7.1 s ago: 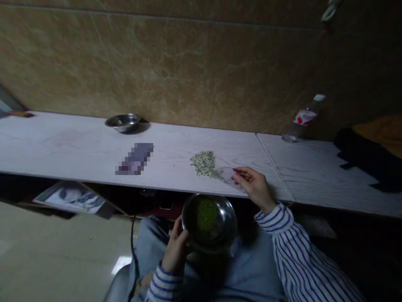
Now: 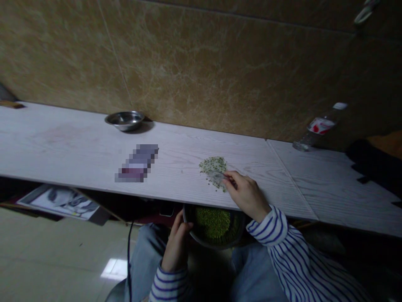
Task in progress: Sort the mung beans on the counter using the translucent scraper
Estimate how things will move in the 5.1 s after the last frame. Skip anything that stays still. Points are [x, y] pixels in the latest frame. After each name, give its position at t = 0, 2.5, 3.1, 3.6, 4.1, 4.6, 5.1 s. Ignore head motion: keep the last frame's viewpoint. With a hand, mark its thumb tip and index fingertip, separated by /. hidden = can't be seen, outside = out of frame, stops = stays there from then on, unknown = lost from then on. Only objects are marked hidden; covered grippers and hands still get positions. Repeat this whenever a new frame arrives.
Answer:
steel bowl of green mung beans: [214, 225] hidden [214, 225] [213, 225] [211, 223] [208, 222] [204, 222]
translucent plastic scraper: [218, 179] [228, 189] [225, 188] [222, 187] [220, 185] [213, 181] [213, 185]
right hand: [225, 180]/[221, 177] [236, 191]/[233, 186] [234, 191]/[230, 186] [230, 189]/[227, 185] [228, 186]/[225, 182] [221, 181]/[217, 176] [223, 184]/[219, 180]

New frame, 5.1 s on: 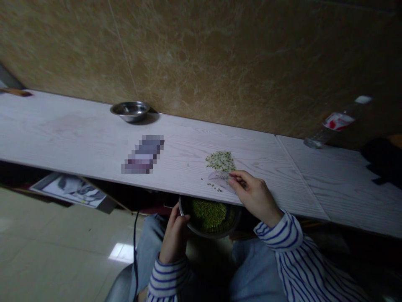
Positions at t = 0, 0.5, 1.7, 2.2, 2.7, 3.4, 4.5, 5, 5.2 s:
steel bowl of green mung beans: [210, 216] [213, 216] [206, 217] [209, 218] [212, 219] [197, 224] [222, 233] [229, 226] [225, 222]
translucent plastic scraper: [220, 180] [218, 183] [206, 175] [206, 181] [208, 188] [241, 183] [264, 186] [255, 186] [257, 186]
left hand: [188, 214]/[186, 201] [191, 214]/[188, 200] [182, 216]/[181, 202] [186, 216]/[184, 202] [189, 217]/[187, 202] [177, 232]/[176, 215] [201, 237]/[197, 220] [204, 217]/[204, 204] [201, 218]/[201, 204]
right hand: [231, 180]/[227, 175] [226, 185]/[224, 180] [214, 173]/[210, 169] [213, 179]/[210, 175] [216, 185]/[211, 182] [245, 182]/[243, 177] [270, 184]/[267, 178] [263, 184]/[259, 180] [262, 184]/[258, 180]

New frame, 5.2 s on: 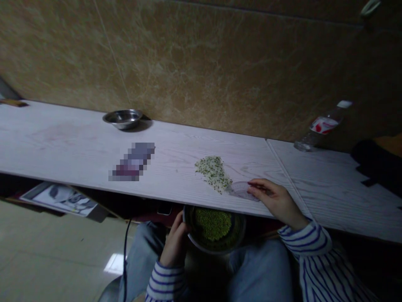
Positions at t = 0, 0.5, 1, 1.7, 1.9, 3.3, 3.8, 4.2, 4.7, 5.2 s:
translucent plastic scraper: [243, 190] [222, 182] [214, 173] [231, 167] [231, 168] [231, 178] [237, 185] [234, 188] stops
right hand: [247, 188]/[245, 184] [228, 178]/[224, 177] [220, 169]/[217, 168] [233, 165]/[233, 163] [234, 166]/[234, 164] [234, 177]/[232, 174] [241, 182]/[239, 179] [240, 186]/[237, 182] stops

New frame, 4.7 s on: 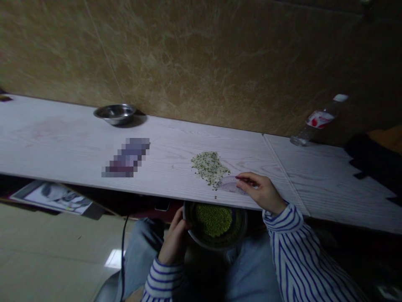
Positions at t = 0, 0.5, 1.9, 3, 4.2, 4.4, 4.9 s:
translucent plastic scraper: [231, 184] [230, 183] [228, 183] [224, 179] [228, 183] [225, 182] [214, 184]
right hand: [237, 182]/[234, 179] [235, 181]/[233, 178] [235, 181]/[231, 177] [230, 179]/[226, 175] [233, 181]/[230, 177] [230, 181]/[227, 177] [223, 182]/[219, 179]

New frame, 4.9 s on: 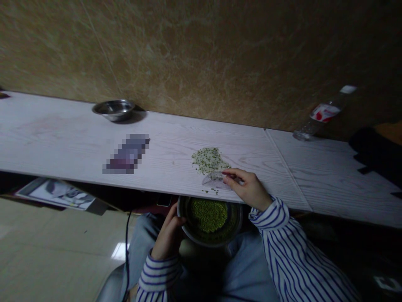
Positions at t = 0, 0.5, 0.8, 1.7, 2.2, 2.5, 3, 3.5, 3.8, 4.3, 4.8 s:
steel bowl of green mung beans: [209, 220] [205, 220] [204, 221] [203, 228] [208, 228] [207, 225] [204, 222] [198, 218] [195, 215] [198, 215] [201, 217]
translucent plastic scraper: [215, 180] [219, 184] [207, 190] [234, 182] [236, 179] [233, 178] [240, 174] [237, 168] [234, 170] [236, 166] [235, 166]
left hand: [186, 218]/[186, 202] [181, 220]/[181, 202] [177, 221]/[178, 204] [182, 239]/[178, 221] [185, 239]/[184, 224] [187, 234]/[184, 223] [182, 227]/[180, 219] unknown
right hand: [225, 178]/[220, 174] [228, 182]/[226, 179] [216, 190]/[213, 185] [235, 178]/[234, 173] [237, 175]/[234, 171] [238, 175]/[235, 172] [247, 172]/[239, 169] [244, 168]/[241, 167] [241, 167]/[240, 166] [241, 173]/[243, 164] [239, 172]/[242, 166]

